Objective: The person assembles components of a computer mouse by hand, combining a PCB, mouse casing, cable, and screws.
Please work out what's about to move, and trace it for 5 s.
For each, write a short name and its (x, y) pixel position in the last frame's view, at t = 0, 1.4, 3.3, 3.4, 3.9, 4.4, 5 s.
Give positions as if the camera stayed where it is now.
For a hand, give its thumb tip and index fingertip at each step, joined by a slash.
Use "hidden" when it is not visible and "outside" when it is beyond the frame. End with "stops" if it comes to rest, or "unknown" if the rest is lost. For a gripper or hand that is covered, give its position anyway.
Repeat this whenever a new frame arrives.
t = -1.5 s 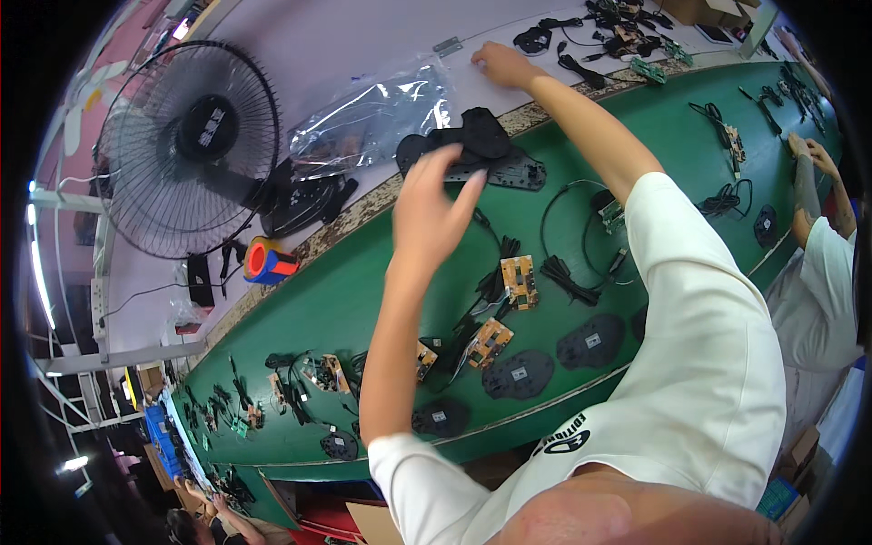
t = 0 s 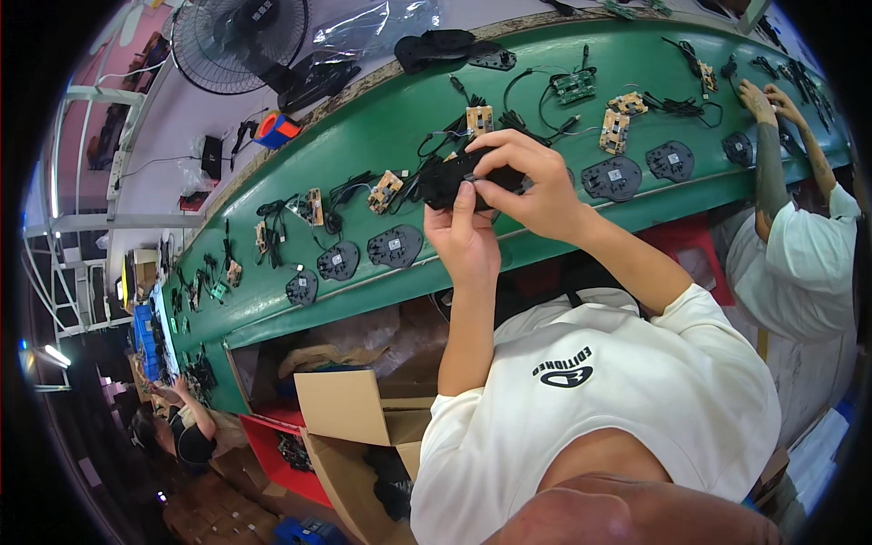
black mouse base plate: (466, 178) hidden (272, 297) stops
black mouse base plate: (490, 56) (531, 57) (383, 213) (386, 205) (383, 211) (521, 224) (521, 228)
left hand: (461, 188)/(452, 168) (248, 250)/(240, 243) (390, 209)/(346, 188) (395, 203)/(351, 180) (389, 213)/(350, 192) (520, 225)/(483, 195) (519, 232)/(502, 209)
right hand: (482, 190)/(479, 174) (551, 60)/(545, 46) (439, 11)/(438, 10) (428, 14)/(426, 13) (452, 1)/outside (568, 244)/(567, 238) (543, 246)/(540, 236)

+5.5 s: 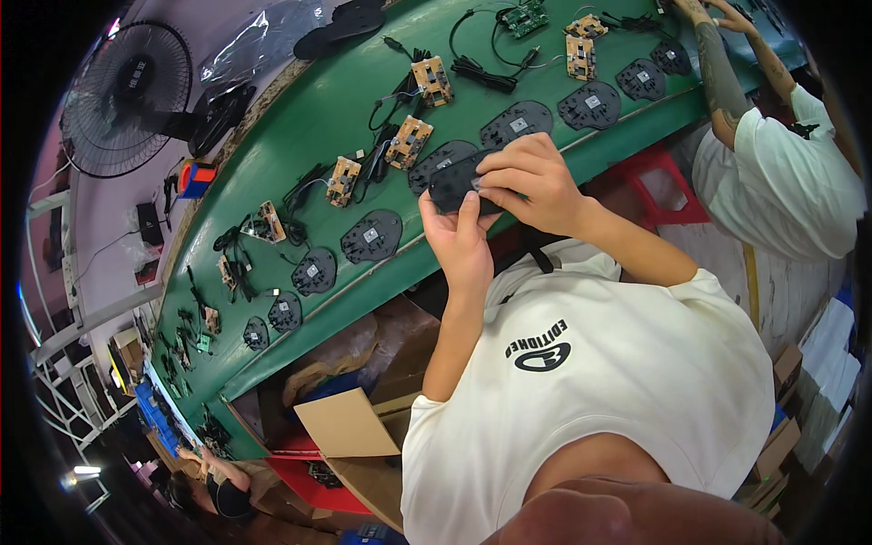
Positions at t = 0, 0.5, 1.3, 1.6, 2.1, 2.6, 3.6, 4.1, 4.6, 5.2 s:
black mouse base plate: (465, 184) (450, 195) (245, 368) (258, 364) (247, 368) stops
black mouse base plate: (349, 26) (349, 26) (349, 26) (349, 26) (349, 26) (375, 2) (349, 172) (321, 199) (224, 394) (223, 395)
left hand: (471, 191)/(448, 175) (448, 199)/(430, 186) (235, 363)/(230, 365) (251, 363)/(239, 371) (207, 198)/(196, 191) (368, 25)/(353, 14) (355, 190)/(339, 177) (350, 192)/(320, 185) (229, 387)/(227, 395) (231, 419)/(233, 432)
right hand: (490, 190)/(489, 183) (465, 206)/(470, 196) (483, 163)/(465, 140) (418, 18)/(406, 1) outside outside (379, 171)/(390, 150) (364, 185)/(368, 161) (395, 60)/(384, 35) (378, 7)/outside

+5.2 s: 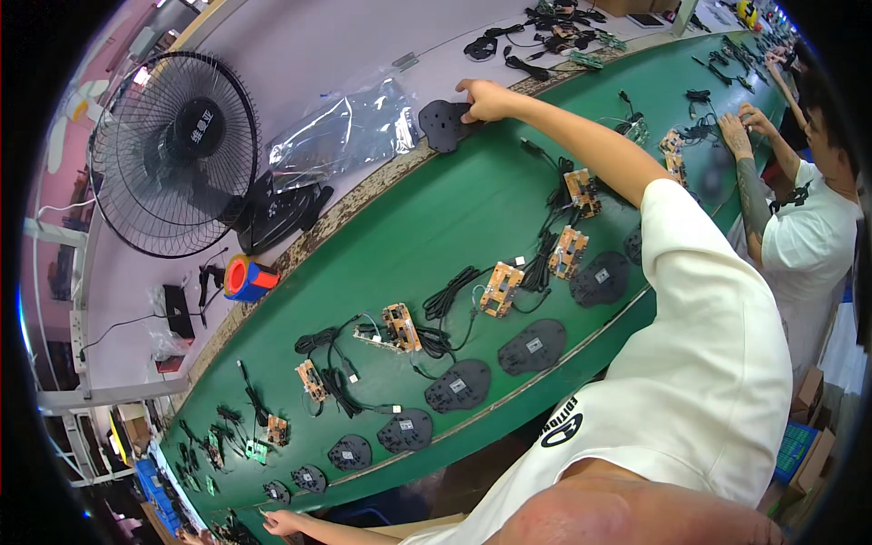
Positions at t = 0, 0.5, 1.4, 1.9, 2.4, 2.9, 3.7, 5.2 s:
black mouse base plate: (277, 490) (277, 490) (272, 467) (274, 469) (286, 478) stops
black mouse base plate: (447, 120) (528, 59) (587, 108) (599, 133) (502, 58) stops
orange circuit board with cable: (582, 192) (582, 192) (582, 192) (582, 192) (582, 192) (629, 223) (701, 283) (724, 226)
orange circuit board with cable: (500, 289) (500, 289) (500, 289) (500, 289) (500, 289) (531, 280) (499, 269) (499, 269)
left hand: (254, 503)/(254, 515) (272, 485)/(269, 486) (266, 464)/(263, 465) (260, 475)/(254, 473) (230, 463)/(220, 452) (590, 262)/(590, 238) (632, 291)/(631, 278) (658, 312)/(655, 246)
right hand: (466, 117)/(459, 87) (538, 56)/(537, 37) (600, 105)/(592, 92) (605, 136)/(598, 120) (521, 75)/(521, 59) (614, 180)/(603, 149) (686, 274)/(705, 265) (698, 240)/(696, 208)

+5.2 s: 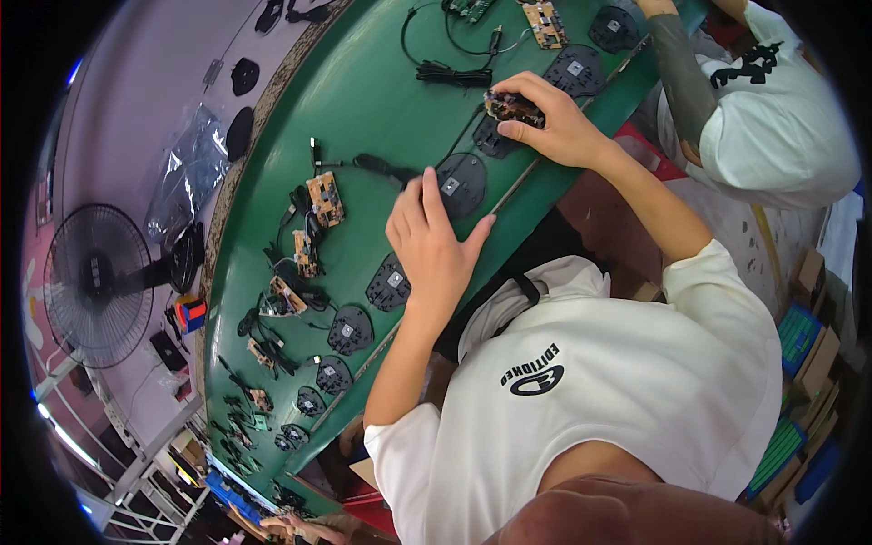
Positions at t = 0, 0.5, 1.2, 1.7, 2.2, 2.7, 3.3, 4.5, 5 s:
orange circuit board with cable: (514, 109) (498, 132) (487, 116) (487, 134) (493, 135) (496, 127) (452, 130) (503, 154) (506, 154)
left hand: (483, 220)/(428, 169) (446, 232)/(377, 194) (454, 172)/(451, 159) (471, 187)/(466, 175) (469, 193)/(473, 180) (478, 175)/(472, 167) (480, 178)/(482, 158) (495, 182)/(477, 154) (504, 181)/(485, 157)
right hand: (502, 131)/(493, 95) (499, 161)/(473, 112) (483, 120)/(457, 106) (480, 139)/(463, 120) (488, 143)/(470, 121) (485, 132)/(480, 121) (427, 124)/(450, 122) (529, 156)/(504, 129) (538, 155)/(508, 132)

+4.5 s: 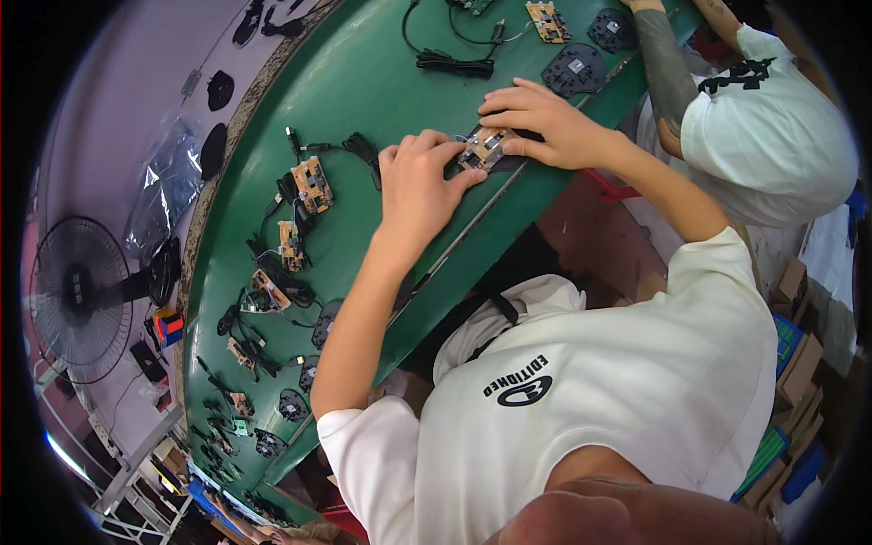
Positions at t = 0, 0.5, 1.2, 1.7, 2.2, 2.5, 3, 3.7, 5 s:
orange circuit board with cable: (485, 147) (488, 145) (492, 142) (492, 143) (491, 139) (494, 142) (495, 136) (537, 107) (537, 107)
orange circuit board with cable: (312, 184) (312, 184) (312, 184) (312, 184) (312, 184) (312, 184) (312, 184) (312, 184) (300, 127)
orange circuit board with cable: (290, 245) (290, 245) (290, 245) (290, 245) (290, 245) (290, 245) (290, 245) (266, 275) hidden
left hand: (477, 175)/(460, 147) (487, 173)/(468, 150) (489, 170)/(466, 147) (492, 170)/(473, 149) (480, 163)/(466, 136) (486, 166)/(466, 136) (488, 150)/(467, 114) (307, 218)/(293, 202) (203, 221)/(204, 209)
right hand: (511, 149)/(486, 122) (520, 148)/(491, 126) (520, 140)/(497, 122) (517, 134)/(497, 122) (519, 141)/(498, 124) (521, 138)/(502, 117) (523, 132)/(506, 107) (385, 107)/(372, 84) (232, 166)/(316, 117)

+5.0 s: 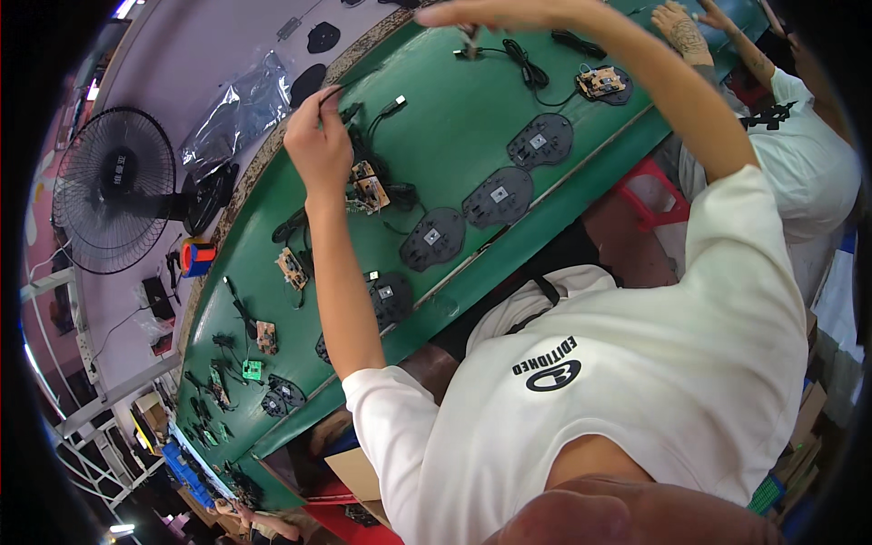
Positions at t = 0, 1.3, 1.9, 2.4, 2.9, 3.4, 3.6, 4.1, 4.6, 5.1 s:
orange circuit board with cable: (469, 35) (535, 99) (521, 122) (490, 94) (495, 97) (499, 97) (501, 98) (488, 95) (475, 85) (519, 114)
left hand: (332, 91)/(332, 86) (516, 154)/(513, 151) (513, 157)/(501, 155) (480, 137)/(477, 130) (476, 138)/(482, 128) (473, 147)/(486, 131) (480, 153)/(488, 135) (495, 134)/(492, 123) (497, 131)/(497, 107) (499, 137)/(495, 107)
right hand: (425, 28)/(479, 36) (526, 121)/(513, 104) (533, 123)/(522, 103) (495, 98)/(489, 80) (497, 101)/(493, 82) (500, 100)/(498, 84) (502, 101)/(500, 84) (494, 94)/(490, 79) (479, 101)/(481, 88) (530, 89)/(517, 87)

